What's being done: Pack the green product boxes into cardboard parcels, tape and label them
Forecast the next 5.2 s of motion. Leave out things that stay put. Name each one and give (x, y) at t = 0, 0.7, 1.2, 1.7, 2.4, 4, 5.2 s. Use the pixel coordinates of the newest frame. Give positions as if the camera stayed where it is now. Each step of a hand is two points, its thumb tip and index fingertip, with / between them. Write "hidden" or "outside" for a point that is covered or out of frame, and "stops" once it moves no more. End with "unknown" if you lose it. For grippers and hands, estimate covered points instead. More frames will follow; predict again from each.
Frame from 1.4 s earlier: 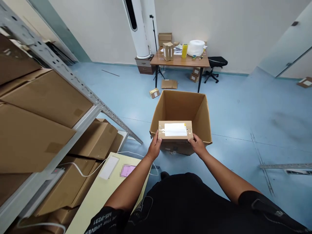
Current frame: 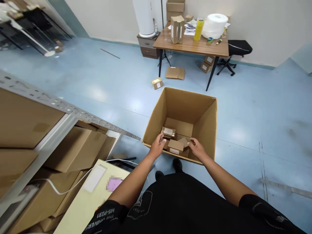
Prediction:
left hand: (165, 139)/(163, 133) (139, 176)/(135, 171) outside outside outside unknown
right hand: (188, 143)/(188, 139) (159, 149)/(159, 146) (136, 192)/(136, 183) outside/(120, 230) outside unknown

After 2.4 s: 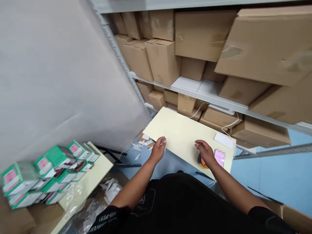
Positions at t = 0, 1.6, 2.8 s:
green product box with pink picture: (19, 178) (19, 178) (14, 186)
left hand: (165, 141)/(165, 138) (47, 194)/(48, 192) (29, 193)/outside
right hand: (196, 144)/(196, 142) (83, 160)/(88, 157) (63, 162)/(67, 161)

